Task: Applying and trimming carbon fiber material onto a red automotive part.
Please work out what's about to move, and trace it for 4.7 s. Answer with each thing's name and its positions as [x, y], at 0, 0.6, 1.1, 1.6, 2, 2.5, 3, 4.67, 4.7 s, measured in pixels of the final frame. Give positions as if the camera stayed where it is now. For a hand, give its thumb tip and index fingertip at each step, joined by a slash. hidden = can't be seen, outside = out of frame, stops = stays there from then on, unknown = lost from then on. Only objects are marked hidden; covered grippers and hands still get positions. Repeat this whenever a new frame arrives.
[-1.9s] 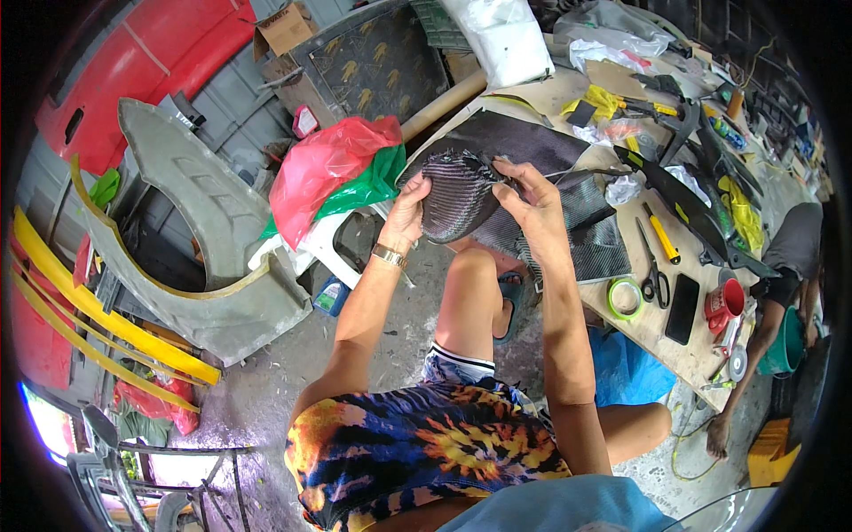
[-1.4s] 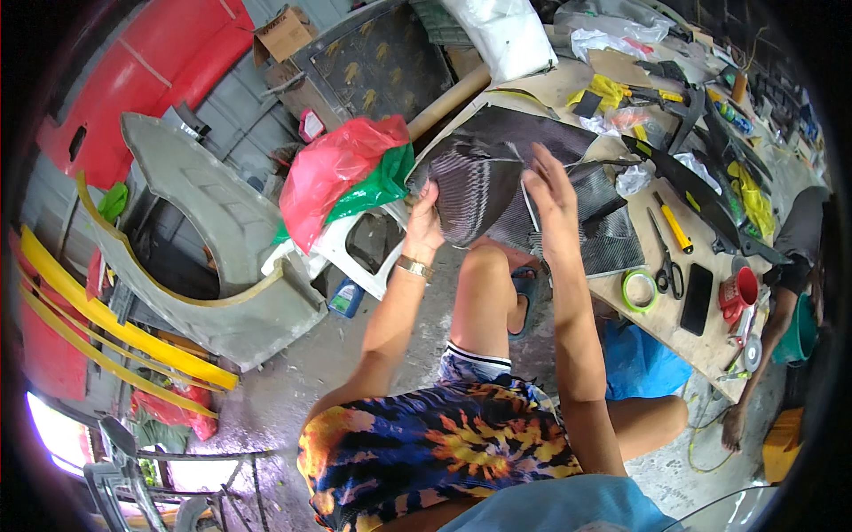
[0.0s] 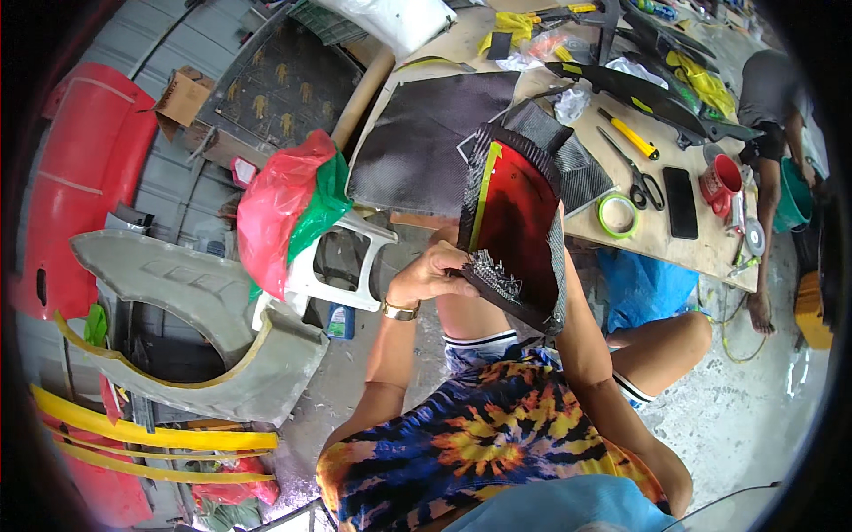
red automotive part wrapped in carbon fiber: [513, 226] [522, 235] [528, 243] [525, 197] [530, 181] [534, 168] [531, 156] [518, 163] [518, 163]
left hand: [475, 299]/[476, 281] [487, 312]/[492, 294] [489, 312]/[496, 291] [502, 189]/[503, 181] [507, 171]/[509, 162] [510, 167]/[511, 158] [520, 167]/[514, 157] [504, 175]/[500, 168] [505, 176]/[501, 170]
right hand: [555, 176]/[516, 169] [575, 165]/[529, 164] [585, 172]/[530, 171] [550, 222]/[537, 201] [506, 226]/[539, 185] [520, 216]/[561, 173] [549, 201]/[563, 171] [543, 190]/[546, 187] [542, 189]/[547, 187]

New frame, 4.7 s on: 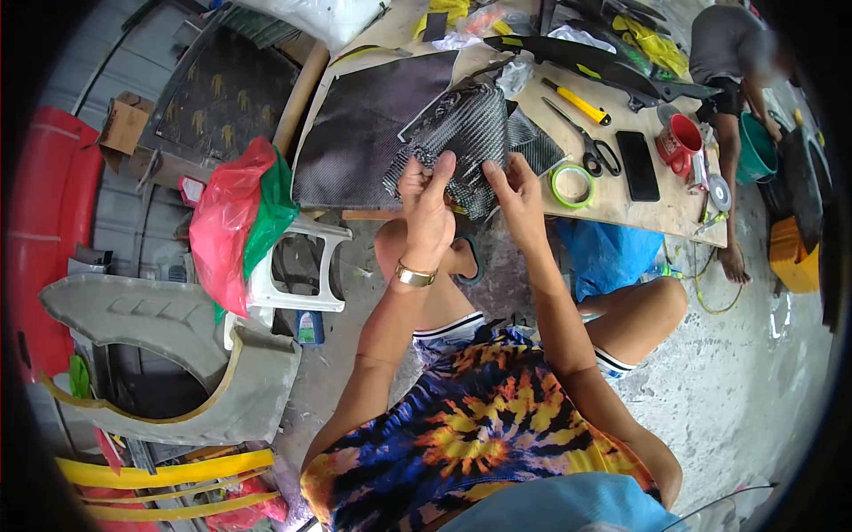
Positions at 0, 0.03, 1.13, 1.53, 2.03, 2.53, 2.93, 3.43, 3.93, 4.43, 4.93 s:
red automotive part wrapped in carbon fiber: [457, 144] [456, 144] [444, 147] stops
left hand: [442, 158]/[438, 151] [443, 159]/[439, 153] [445, 169]/[437, 174] [452, 171]/[443, 176] [444, 172]/[439, 164] [440, 169]/[434, 169] [447, 175]/[441, 171] [448, 175]/[441, 173] [453, 178]/[446, 165] [441, 179]/[434, 168] [438, 177]/[429, 162]
right hand: [486, 168]/[490, 164] [485, 168]/[490, 165] [472, 177]/[479, 162] [474, 172]/[486, 171] [467, 176]/[476, 160] [479, 183]/[481, 152] [480, 182]/[473, 158] [482, 181]/[472, 154] [482, 180]/[480, 161] [486, 180]/[485, 165] [487, 177]/[476, 158]

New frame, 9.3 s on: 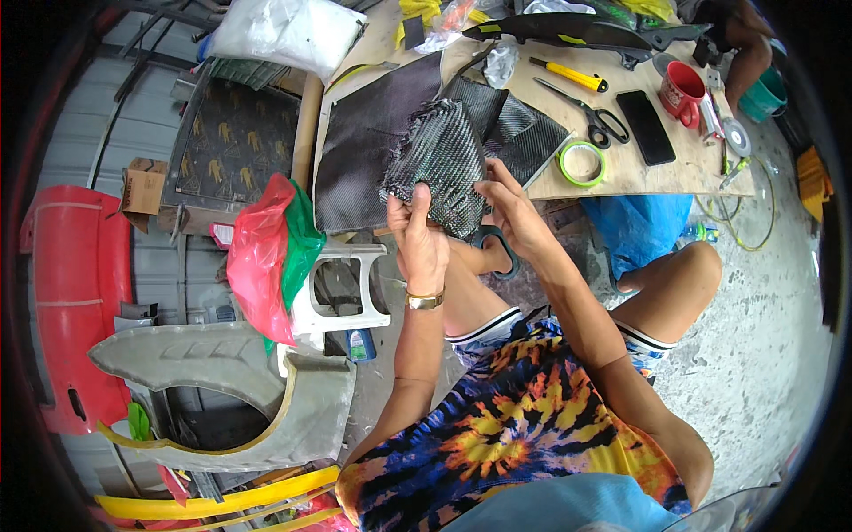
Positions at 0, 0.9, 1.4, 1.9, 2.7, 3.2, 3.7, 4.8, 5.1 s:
red automotive part wrapped in carbon fiber: [438, 162] [435, 169] [437, 168] [433, 173] [376, 175] [378, 194] [492, 184] [531, 184] [504, 168]
left hand: [419, 190]/[413, 171] [417, 193]/[411, 174] [424, 194]/[415, 174] [443, 195]/[434, 182] [328, 206]/[343, 172] [349, 226]/[381, 180] [485, 278]/[480, 262] [507, 216]/[513, 195] [515, 194]/[518, 181]
right hand: [480, 182]/[471, 162] [476, 178]/[467, 170] [473, 168]/[472, 174] [457, 149]/[467, 142] [486, 223]/[494, 156] [413, 222]/[419, 152] [514, 141]/[470, 156] [556, 173]/[525, 167] [559, 158]/[518, 153]

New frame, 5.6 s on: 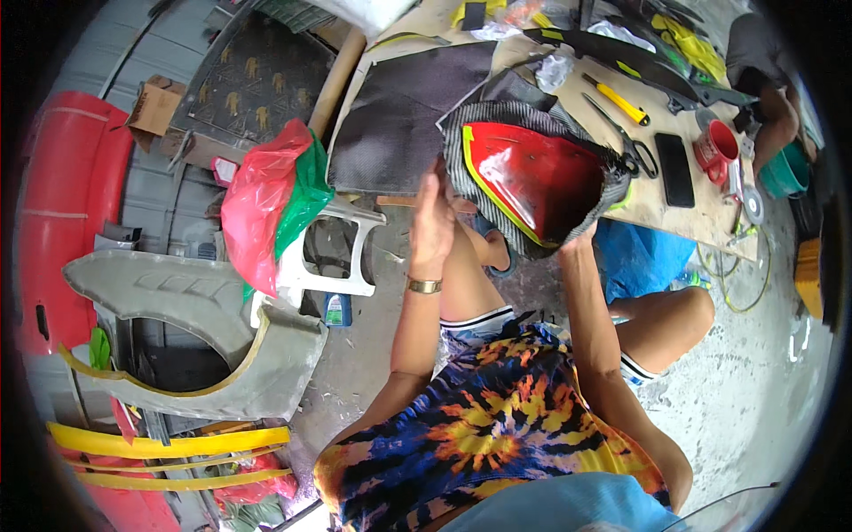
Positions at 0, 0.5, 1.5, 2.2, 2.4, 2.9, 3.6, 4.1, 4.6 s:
red automotive part wrapped in carbon fiber: [532, 177] [546, 201] [572, 253] [592, 170] [592, 173] hidden hidden hidden hidden
left hand: [427, 175]/[443, 159] [488, 176]/[487, 180] [520, 226]/[547, 224] unknown
right hand: [594, 180]/[571, 159] [629, 206]/[600, 183] [653, 244]/[626, 231] [661, 144]/[631, 139] [666, 140]/[631, 129] [672, 131]/[622, 120] [662, 143]/[613, 135] [644, 134]/[599, 132] [652, 144]/[612, 144]

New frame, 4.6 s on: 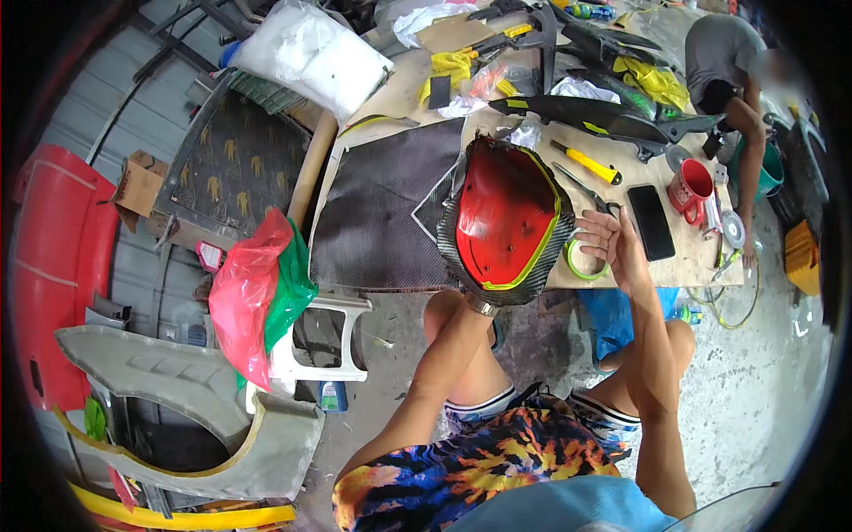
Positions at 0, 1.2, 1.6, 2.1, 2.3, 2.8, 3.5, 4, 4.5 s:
right hand: [625, 208]/[587, 215] [605, 219]/[583, 221] [585, 240]/[565, 244] [562, 248]/[559, 236] [565, 241]/[562, 228] [560, 246]/[557, 236] [557, 244]/[556, 233] [560, 242]/[559, 230] [565, 239]/[563, 229]

